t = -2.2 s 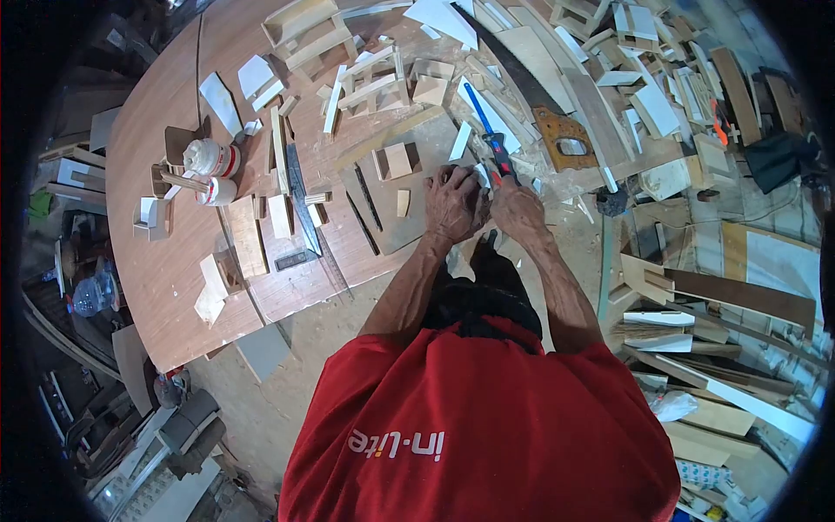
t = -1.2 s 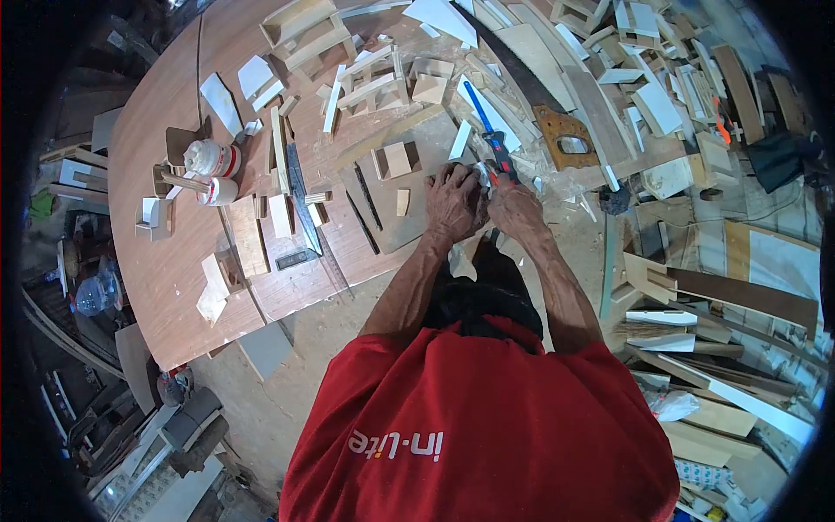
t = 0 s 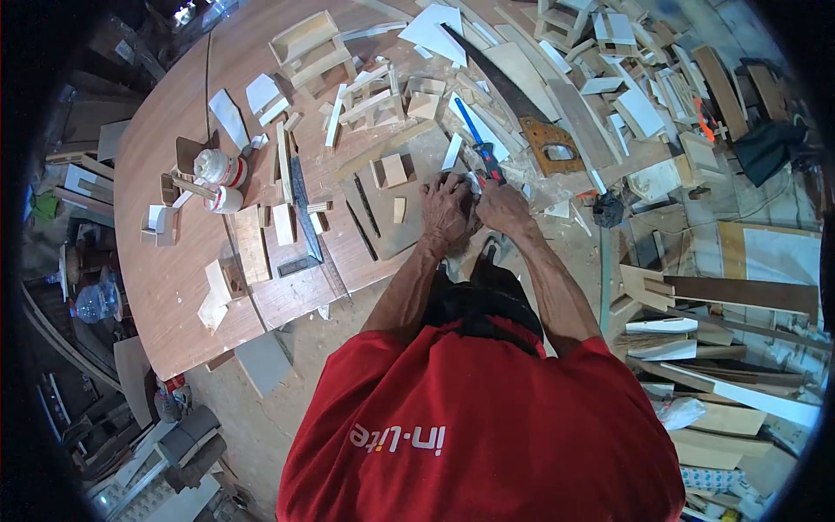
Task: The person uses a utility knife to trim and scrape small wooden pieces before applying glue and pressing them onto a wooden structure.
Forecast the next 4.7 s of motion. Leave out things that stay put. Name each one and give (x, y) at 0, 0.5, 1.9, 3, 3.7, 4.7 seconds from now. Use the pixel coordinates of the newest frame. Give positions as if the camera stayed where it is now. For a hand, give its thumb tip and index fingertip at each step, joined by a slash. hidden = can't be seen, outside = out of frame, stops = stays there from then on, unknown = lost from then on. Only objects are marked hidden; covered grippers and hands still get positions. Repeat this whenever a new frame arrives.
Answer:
red utility knife: (481, 181) (481, 180) (488, 187) (497, 189) (487, 204) (496, 209)
left hand: (479, 209)/(471, 184) (477, 209)/(468, 181) (474, 200)/(471, 183) (479, 195)/(471, 166) (461, 187)/(460, 174) (473, 199)/(476, 189)
right hand: (484, 199)/(490, 196) (484, 195)/(491, 198) (488, 205)/(495, 206) (487, 194)/(494, 194) (484, 211)/(488, 201) (497, 222)/(502, 217)

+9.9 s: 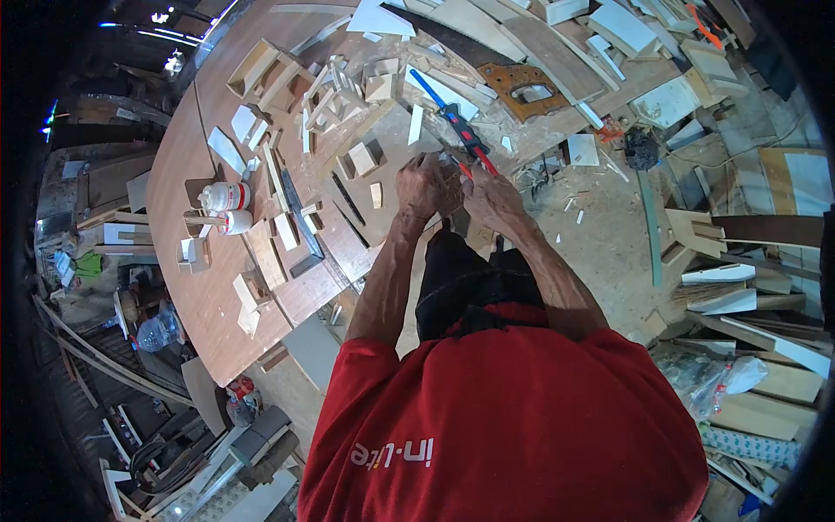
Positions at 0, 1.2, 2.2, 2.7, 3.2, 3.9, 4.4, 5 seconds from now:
left hand: (441, 171)/(439, 160) (444, 168)/(438, 157) (443, 168)/(438, 163) (441, 165)/(440, 155) (432, 162)/(428, 142) (439, 171)/(433, 147) (441, 175)/(433, 148) (435, 165)/(431, 140)

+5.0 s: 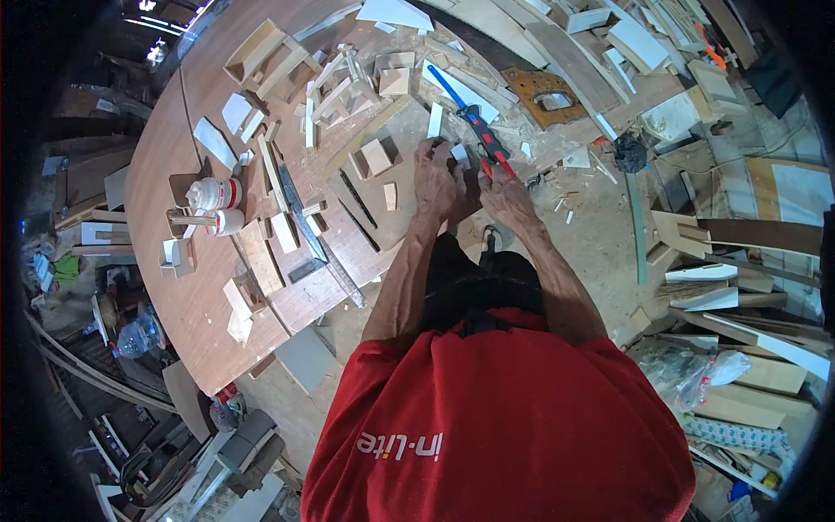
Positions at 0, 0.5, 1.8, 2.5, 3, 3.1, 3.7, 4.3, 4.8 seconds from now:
left hand: (455, 168)/(455, 142) (460, 169)/(457, 156) (458, 176)/(460, 167) (467, 172)/(463, 160) (461, 169)/(461, 155) (464, 170)/(463, 156) (462, 171)/(463, 159) (459, 171)/(462, 157) (458, 164)/(458, 153)
right hand: (483, 179)/(490, 169) (478, 188)/(485, 184) (481, 191)/(487, 193) (484, 190)/(484, 186) (479, 188)/(483, 179) (483, 188)/(488, 181) (485, 187)/(486, 186) (479, 188)/(481, 192) (477, 188)/(482, 196)

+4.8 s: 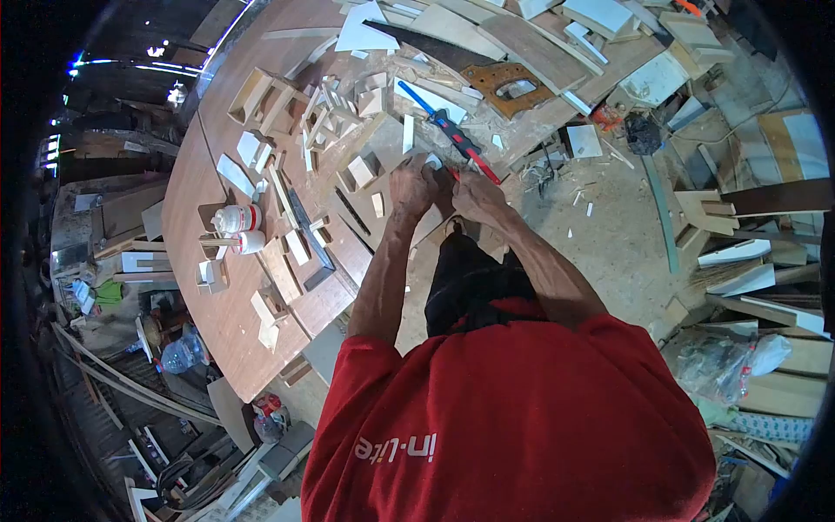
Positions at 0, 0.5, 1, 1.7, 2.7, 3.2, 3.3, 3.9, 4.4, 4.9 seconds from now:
right hand: (453, 186)/(462, 194) (458, 179)/(469, 174) (458, 186)/(463, 171) (450, 179)/(455, 155) (461, 182)/(471, 182) (454, 185)/(463, 183) (453, 185)/(462, 183) (451, 187)/(456, 181) (457, 189)/(460, 189) (455, 185)/(461, 181)

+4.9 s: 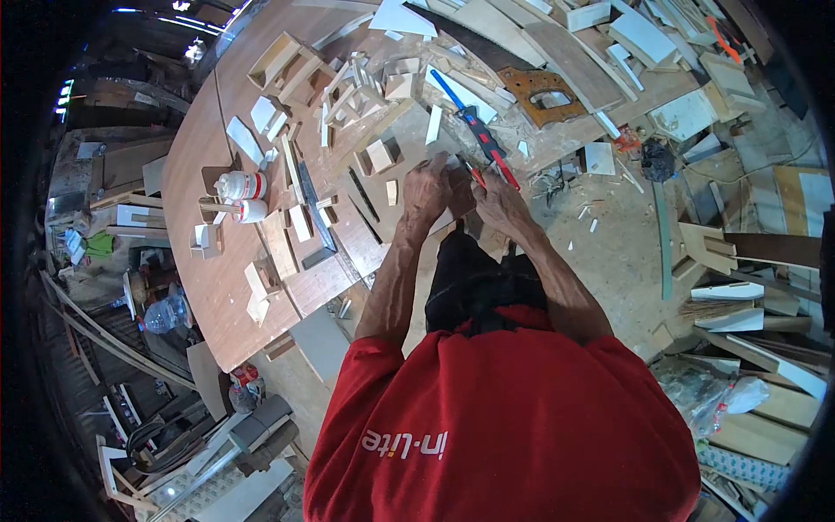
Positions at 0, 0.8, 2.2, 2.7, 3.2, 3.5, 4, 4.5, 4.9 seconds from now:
left hand: (444, 171)/(446, 159) (454, 168)/(450, 158) (457, 178)/(448, 165) (452, 171)/(450, 166) (458, 176)/(449, 165) stops

